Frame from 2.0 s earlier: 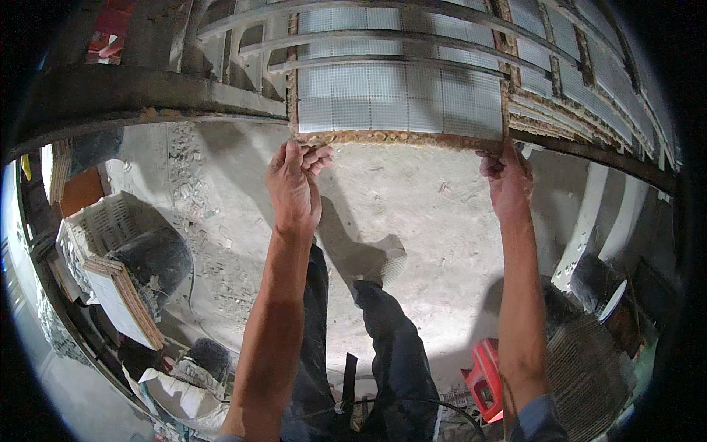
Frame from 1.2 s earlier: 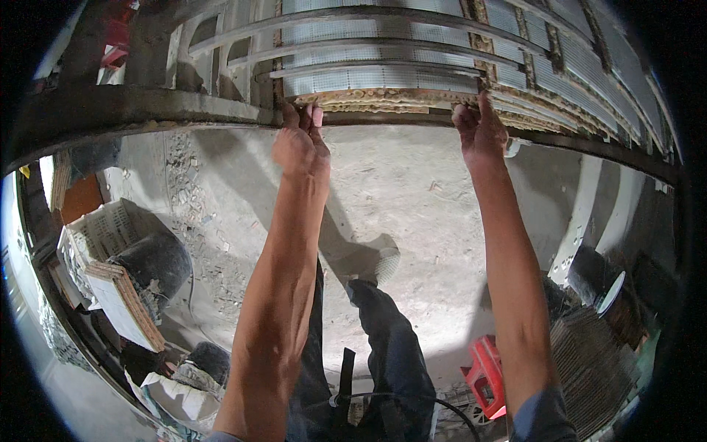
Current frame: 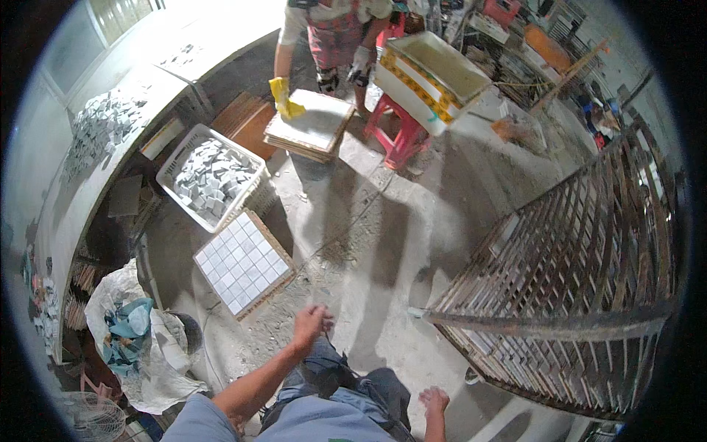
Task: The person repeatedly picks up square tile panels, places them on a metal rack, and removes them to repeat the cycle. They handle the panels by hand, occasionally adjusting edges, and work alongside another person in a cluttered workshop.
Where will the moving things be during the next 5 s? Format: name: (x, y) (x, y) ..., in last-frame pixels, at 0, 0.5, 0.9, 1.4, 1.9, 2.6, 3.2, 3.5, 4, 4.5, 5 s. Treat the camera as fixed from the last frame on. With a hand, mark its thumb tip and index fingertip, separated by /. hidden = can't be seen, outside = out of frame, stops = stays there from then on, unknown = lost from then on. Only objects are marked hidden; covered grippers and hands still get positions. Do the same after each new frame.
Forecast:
square white tile panel: (312, 119) (312, 119) (312, 119) (312, 119) (312, 119) (304, 122) (307, 121) (304, 118) (318, 126) (324, 122) (360, 139)
left hand: (323, 308)/(328, 311) (263, 236)/(269, 238) (257, 207)/(258, 206) (265, 143)/(261, 138) (264, 141)/(267, 143) (264, 139)/(268, 142) (264, 140)/(267, 144) (257, 139)/(262, 149) (270, 146)/(278, 155) (265, 135)/(271, 146) (293, 138)/(296, 149)
right hand: (434, 388)/(431, 389) (440, 305)/(438, 305) (412, 190)/(410, 194) (341, 157)/(347, 159) (270, 129)/(265, 122) (267, 135)/(265, 132) (278, 156)/(277, 156) (294, 139)/(294, 132) (362, 145)/(360, 158) (364, 138)/(359, 155) (404, 191)/(395, 206)

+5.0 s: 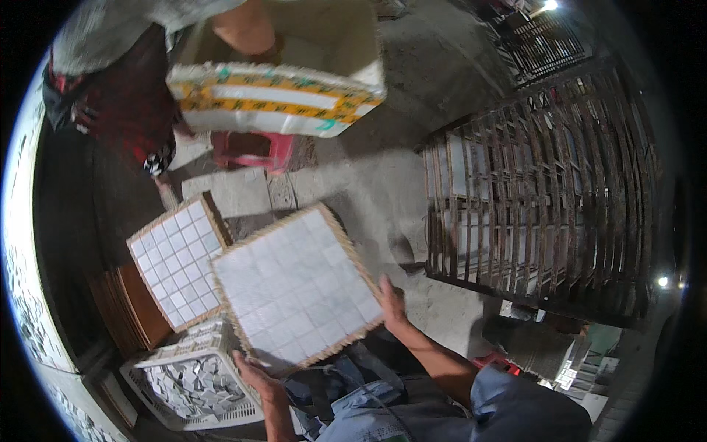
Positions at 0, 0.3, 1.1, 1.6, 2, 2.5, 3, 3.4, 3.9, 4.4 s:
square white tile panel: (296, 287) (422, 234) (470, 49) (494, 35) (496, 52) (482, 74) (460, 102) (455, 116) (458, 119) (464, 121)
left hand: (235, 354)/(249, 353) (334, 282)/(347, 292) (420, 33)/(413, 39) outside/(458, 5) (480, 13)/(472, 18) (493, 53)/(486, 52) (481, 87)/(474, 88) (478, 108)/(471, 111) (479, 111)/(474, 115) (486, 114)/(480, 115)
right hand: (384, 276)/(379, 284) (476, 261)/(466, 267) (505, 117)/(497, 126) (508, 84)/(497, 85) (496, 85)/(488, 80) (456, 66)/(454, 60) (429, 82)/(427, 82) (426, 91)/(424, 92) (428, 94)/(423, 98) (429, 98)/(428, 101)

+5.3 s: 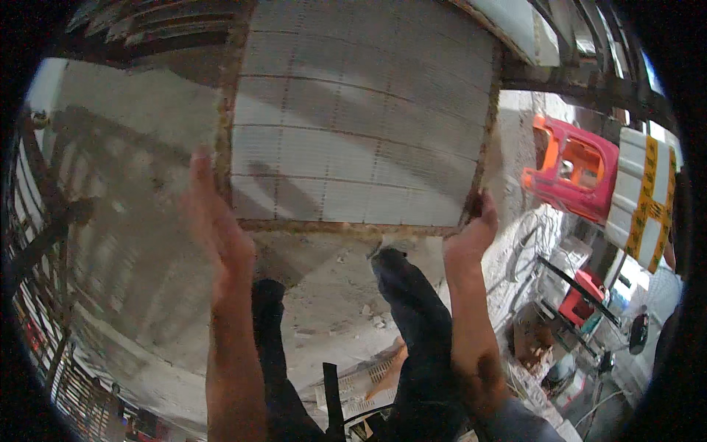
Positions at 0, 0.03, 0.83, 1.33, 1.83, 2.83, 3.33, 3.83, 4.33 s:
square white tile panel: (365, 108) (365, 111) (377, 104) (377, 101) (373, 101) (376, 118) (380, 118) (364, 110) (356, 127)
left hand: (200, 176)/(205, 159) (202, 173)/(207, 158) (197, 161)/(221, 153) (198, 155)/(223, 164) (205, 144)/(226, 174) (223, 201)/(247, 224) (227, 216)/(254, 229) (187, 194)/(192, 174) (181, 195)/(170, 164)

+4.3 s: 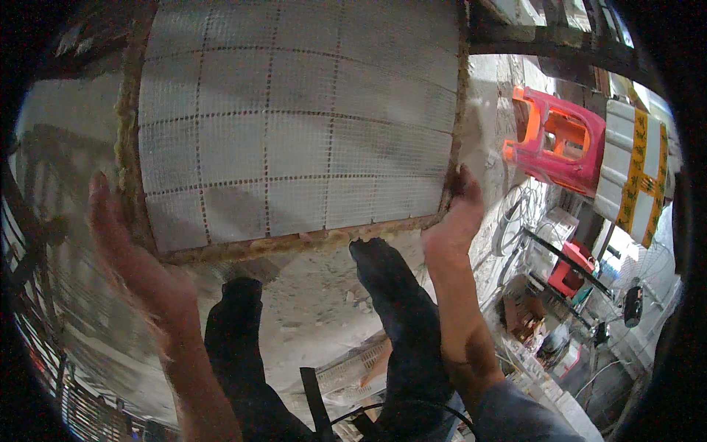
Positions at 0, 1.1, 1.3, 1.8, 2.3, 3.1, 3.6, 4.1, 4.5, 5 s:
square white tile panel: (300, 99) (298, 38) (307, 34) outside outside outside outside outside outside hidden
left hand: (112, 211)/(103, 178) (119, 78)/(141, 70) (127, 66)/(150, 64) outside (117, 34)/(152, 36) (179, 3)/(204, 3) outside outside outside (176, 91)/(200, 108)
right hand: (469, 175)/(450, 157) (496, 128)/(468, 116) (483, 121)/(462, 111) (481, 69)/(456, 64) (485, 94)/(458, 78) (469, 75)/(453, 63) (466, 65)/(446, 52) (471, 31)/(461, 19) (461, 16)/(449, 12) (449, 262)/(440, 256)

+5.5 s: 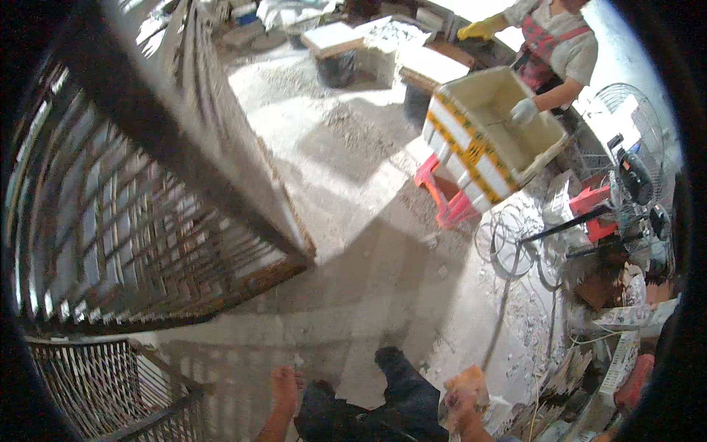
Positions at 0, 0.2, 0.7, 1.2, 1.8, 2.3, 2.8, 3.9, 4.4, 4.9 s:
left hand: (291, 368)/(295, 369) (340, 312)/(342, 312) (341, 195)/(344, 199) (351, 77)/(352, 83) (365, 54)/(364, 60) (373, 39)/(374, 45) (387, 35)/(387, 40) (396, 73)/(399, 77) stops
right hand: (459, 385)/(456, 387) (484, 372)/(481, 370) (497, 309)/(488, 309) (438, 279)/(435, 280) (392, 217)/(392, 221) (396, 122)/(398, 128) (406, 52)/(409, 56) (452, 95)/(458, 101) (453, 89)/(457, 93) (464, 88)/(465, 97)

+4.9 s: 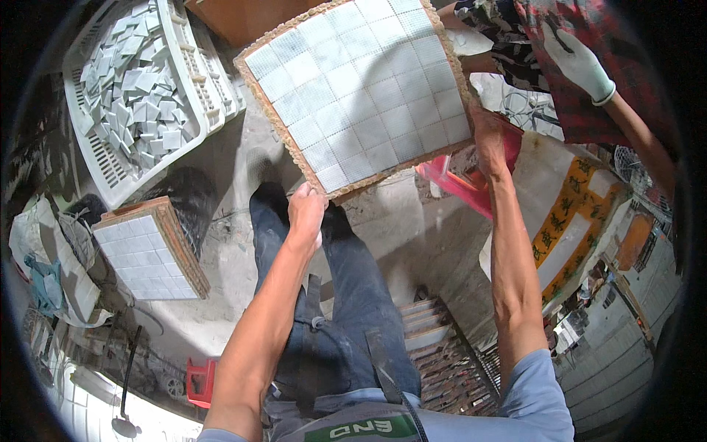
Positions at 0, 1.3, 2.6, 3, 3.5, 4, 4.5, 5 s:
square white tile panel: (360, 93) (354, 104) (412, 381) (365, 352) (350, 325) (356, 326) (357, 331) (358, 339)
left hand: (321, 197)/(324, 191) (305, 194)/(306, 196) (409, 384)/(386, 381) (407, 367)/(389, 353) (406, 330)/(404, 317) (410, 323)/(405, 309) (406, 322)/(399, 313) (400, 328)/(395, 322)
right hand: (476, 105)/(472, 102) (473, 124)/(456, 121) (351, 412)/(344, 397) (301, 379)/(299, 373) (293, 353)/(284, 336) (303, 342)/(303, 329) (310, 344)/(313, 335) (310, 351)/(315, 344)

